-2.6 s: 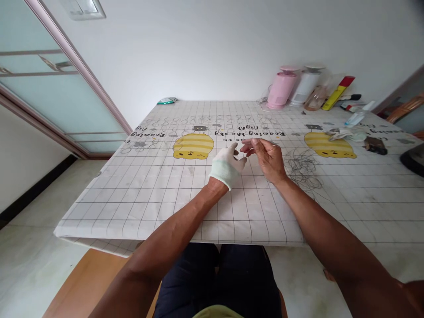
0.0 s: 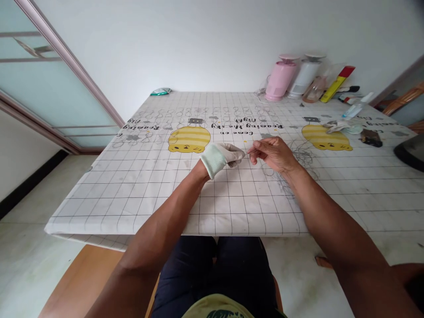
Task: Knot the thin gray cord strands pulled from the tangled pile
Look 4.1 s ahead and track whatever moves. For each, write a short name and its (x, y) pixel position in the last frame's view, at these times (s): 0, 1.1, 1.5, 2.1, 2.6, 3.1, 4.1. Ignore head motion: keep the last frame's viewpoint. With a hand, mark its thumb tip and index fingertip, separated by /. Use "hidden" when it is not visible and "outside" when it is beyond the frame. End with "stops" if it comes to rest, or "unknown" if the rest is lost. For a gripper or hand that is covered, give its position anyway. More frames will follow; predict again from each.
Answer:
thin gray cord strand: (246, 155) (240, 151) (240, 154) (242, 153) (248, 145) (240, 149) (238, 153)
left hand: (243, 156)/(243, 159) (233, 155)/(232, 161) (232, 161)/(233, 166) (236, 155)/(234, 161) (238, 149)/(238, 146) (239, 144)/(241, 149) (230, 146)/(235, 143)
right hand: (254, 143)/(249, 152) (248, 141)/(245, 143) (244, 149)/(241, 146) (247, 147)/(243, 144) (259, 136)/(260, 136) (249, 138)/(250, 140) (243, 145)/(242, 139)

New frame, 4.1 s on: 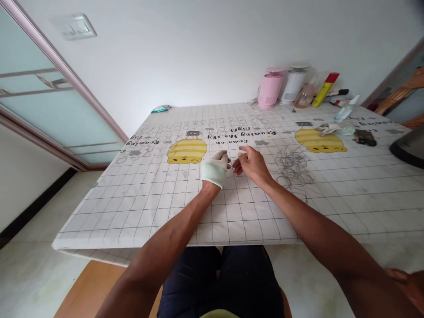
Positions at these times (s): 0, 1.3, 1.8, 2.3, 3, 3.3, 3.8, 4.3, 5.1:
right hand: (237, 153)/(235, 148) (235, 157)/(230, 150) (238, 162)/(228, 159) (233, 160)/(230, 152) (236, 161)/(230, 161) (235, 160)/(229, 162) (234, 156)/(230, 159) (237, 154)/(233, 156) (236, 157)/(232, 160)

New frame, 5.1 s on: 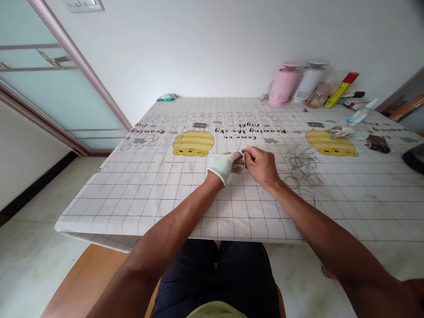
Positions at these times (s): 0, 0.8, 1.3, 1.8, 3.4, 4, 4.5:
thin gray cord strand: (243, 155) (244, 155) (247, 150) (197, 149) hidden hidden hidden
thin gray cord strand: hidden hidden hidden hidden (277, 168) (274, 165) (271, 151)
left hand: (244, 156)/(236, 159) (242, 155)/(240, 159) (238, 172)/(240, 170) (246, 171)/(247, 166) (238, 165)/(237, 168) (238, 160)/(235, 168) (255, 158)/(252, 157)
right hand: (246, 153)/(240, 155) (243, 153)/(245, 160) (245, 145)/(247, 150) (196, 145)/(196, 144) (282, 166)/(278, 167) (272, 161)/(276, 164) (269, 142)/(275, 140)

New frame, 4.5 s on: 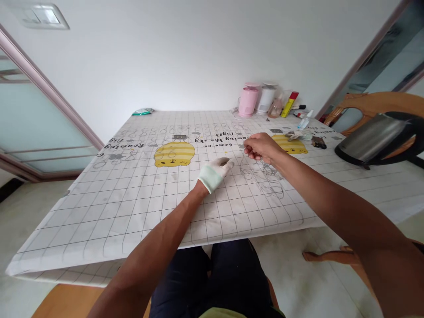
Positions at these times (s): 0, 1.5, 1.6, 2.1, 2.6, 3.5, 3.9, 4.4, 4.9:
thin gray cord strand: (244, 155) (218, 160) (218, 160) (221, 159) (224, 156) (242, 159) (224, 156) (218, 150) (219, 157)
left hand: (232, 162)/(230, 161) (211, 152)/(211, 151) (212, 152)/(212, 151) (211, 158)/(216, 157) (216, 163)/(220, 164) (212, 159)/(214, 157) (218, 157)/(217, 158) (209, 151)/(213, 153) (220, 158)/(222, 161)
right hand: (242, 147)/(246, 145) (227, 158)/(227, 169) (228, 158)/(228, 168) (225, 155)/(229, 166) (227, 146)/(230, 153) (266, 153)/(267, 158) (230, 148)/(225, 151) (218, 144)/(222, 153) (217, 148)/(218, 155)

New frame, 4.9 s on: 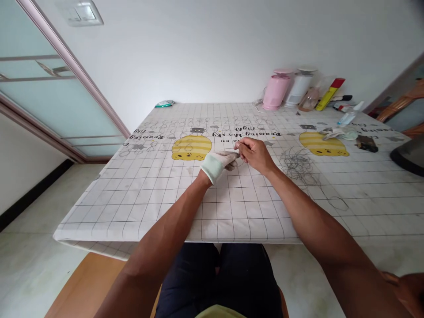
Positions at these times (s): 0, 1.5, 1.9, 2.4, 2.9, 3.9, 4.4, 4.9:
thin gray cord strand: (237, 154) (242, 155) (242, 155) (240, 158) (238, 159) (245, 155) (245, 149) (237, 148)
left hand: (238, 155)/(240, 158) (245, 160)/(243, 168) (242, 156)/(242, 163) (247, 174)/(242, 167) unknown
right hand: (236, 143)/(237, 151) (240, 138)/(239, 146) (238, 141)/(237, 148) (235, 146)/(237, 151) (232, 152)/(234, 156) (242, 141)/(242, 144) (247, 134)/(247, 139) (251, 131)/(244, 141)

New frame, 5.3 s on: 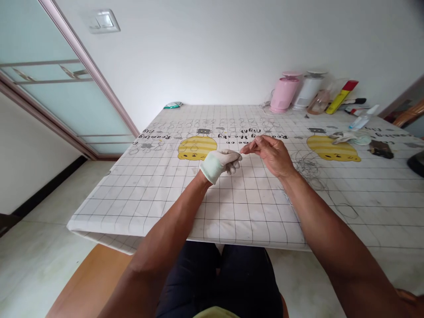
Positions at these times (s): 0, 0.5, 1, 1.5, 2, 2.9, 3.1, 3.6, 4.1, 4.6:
thin gray cord strand: (242, 155) (246, 158) (247, 159) (249, 163) (248, 160) (242, 149) (242, 150) (243, 158) stops
left hand: (240, 156)/(241, 161) (242, 158)/(243, 162) (242, 158)/(242, 163) (245, 162)/(245, 167) (243, 153)/(241, 161) (238, 144)/(238, 148) (238, 145)/(239, 150) (240, 153)/(242, 155) (242, 157)/(243, 160) (243, 159)/(241, 163)
right hand: (259, 136)/(253, 148) (259, 142)/(256, 152) (261, 150)/(258, 156) (260, 158)/(258, 165) (258, 154)/(256, 159) (246, 143)/(244, 151) (243, 146)/(243, 149) (240, 158)/(242, 149) (245, 156)/(241, 156) (245, 154)/(239, 153)

